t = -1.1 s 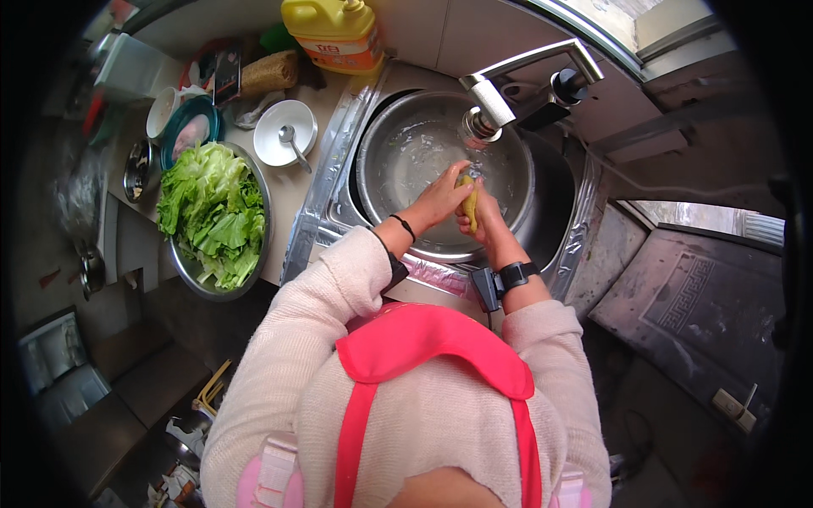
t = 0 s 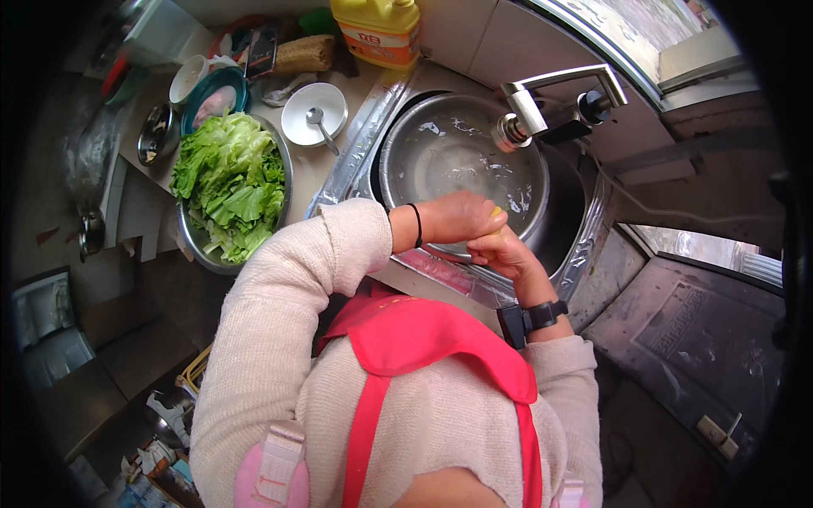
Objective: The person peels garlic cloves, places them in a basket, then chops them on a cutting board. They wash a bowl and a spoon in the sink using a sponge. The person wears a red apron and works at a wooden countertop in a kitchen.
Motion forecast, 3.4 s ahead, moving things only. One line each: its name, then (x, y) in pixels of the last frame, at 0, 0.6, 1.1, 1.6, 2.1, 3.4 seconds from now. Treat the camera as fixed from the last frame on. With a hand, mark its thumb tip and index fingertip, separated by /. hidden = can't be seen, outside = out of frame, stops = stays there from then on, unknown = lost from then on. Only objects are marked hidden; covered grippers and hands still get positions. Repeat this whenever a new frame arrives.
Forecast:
yellow sponge: (497, 212) (476, 210) (457, 215) (337, 75) stops
left hand: (487, 229)/(490, 220) (464, 227)/(463, 226) (458, 230)/(457, 220) (377, 92)/(369, 96) (374, 93)/(412, 93) (376, 259)/(380, 243)
right hand: (473, 242)/(470, 226) (469, 231)/(474, 231) (463, 230)/(471, 205) (472, 228)/(489, 196) (477, 237)/(487, 213) (485, 238)/(478, 229)

